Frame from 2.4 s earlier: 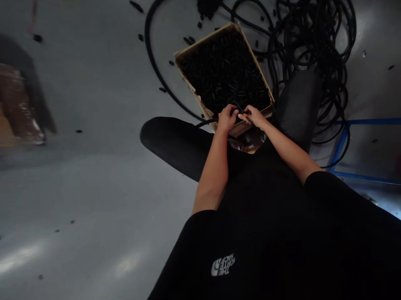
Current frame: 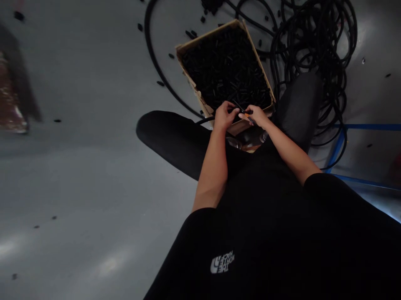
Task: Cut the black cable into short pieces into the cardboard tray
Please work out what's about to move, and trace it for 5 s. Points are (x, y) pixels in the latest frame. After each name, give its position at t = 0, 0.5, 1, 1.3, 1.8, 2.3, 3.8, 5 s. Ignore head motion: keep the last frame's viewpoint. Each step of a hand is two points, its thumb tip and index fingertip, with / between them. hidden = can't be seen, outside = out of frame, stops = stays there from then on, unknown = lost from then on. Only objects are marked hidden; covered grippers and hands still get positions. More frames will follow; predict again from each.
orange-handled scissors: (245, 112) (246, 112) (247, 112) (247, 111) (246, 115) (246, 112) hidden (247, 99)
long black cable: (206, 120) (207, 119) (208, 120) (206, 120) (205, 118) (209, 118) (227, 135) hidden
left hand: (239, 110)/(234, 110) (241, 108)/(236, 109) (242, 105)/(237, 109) (237, 100)/(234, 107) (233, 94)/(227, 98) (238, 104)/(236, 101) (239, 100)/(236, 111) unknown
right hand: (234, 116)/(246, 114) (233, 114)/(247, 113) (234, 114)/(246, 112) (235, 115)/(247, 111) (242, 119)/(245, 113) (235, 116)/(247, 113) unknown

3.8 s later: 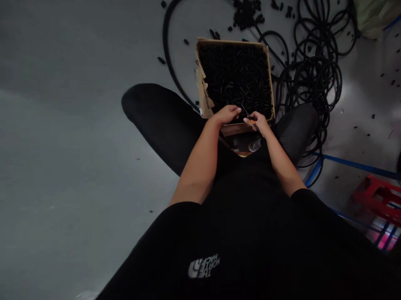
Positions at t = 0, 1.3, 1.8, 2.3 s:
orange-handled scissors: hidden (250, 110) (257, 122) (267, 125)
long black cable: (222, 136) hidden (178, 106) (265, 120)

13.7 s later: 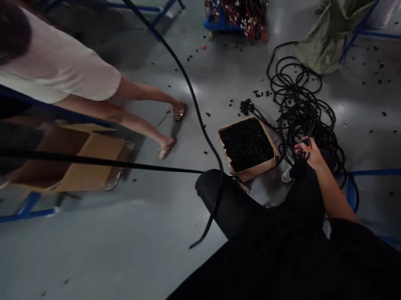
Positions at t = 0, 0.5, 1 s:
orange-handled scissors: (308, 145) (269, 162) (273, 173)
right hand: (299, 143)/(303, 140) (262, 166)/(264, 159) (264, 175)/(268, 170)

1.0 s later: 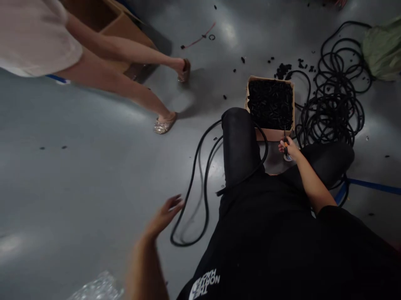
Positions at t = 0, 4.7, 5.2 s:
orange-handled scissors: (286, 142) (294, 125) (291, 128)
long black cable: (193, 171) hidden (189, 138)
right hand: (277, 139)/(282, 139) (290, 127)/(294, 123) (288, 130)/(291, 126)

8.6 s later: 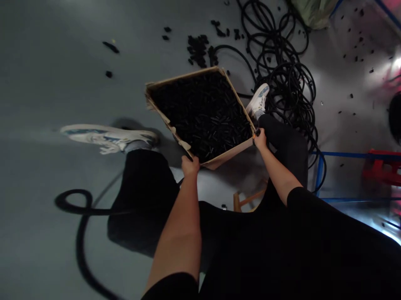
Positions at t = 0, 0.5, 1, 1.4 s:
orange-handled scissors: (257, 133) (256, 143) (257, 152) (246, 184)
long black cable: (97, 212) (113, 244) (182, 222) (208, 216)
cardboard tray of cut pieces: (202, 115) (214, 135) (220, 147) (220, 147)
left hand: (198, 158)/(189, 159) (206, 167)/(198, 169) (195, 213)/(189, 212) (220, 220)/(215, 216)
right hand: (255, 136)/(256, 130) (256, 148)/(255, 141) (255, 156)/(255, 149) (238, 193)/(238, 183)

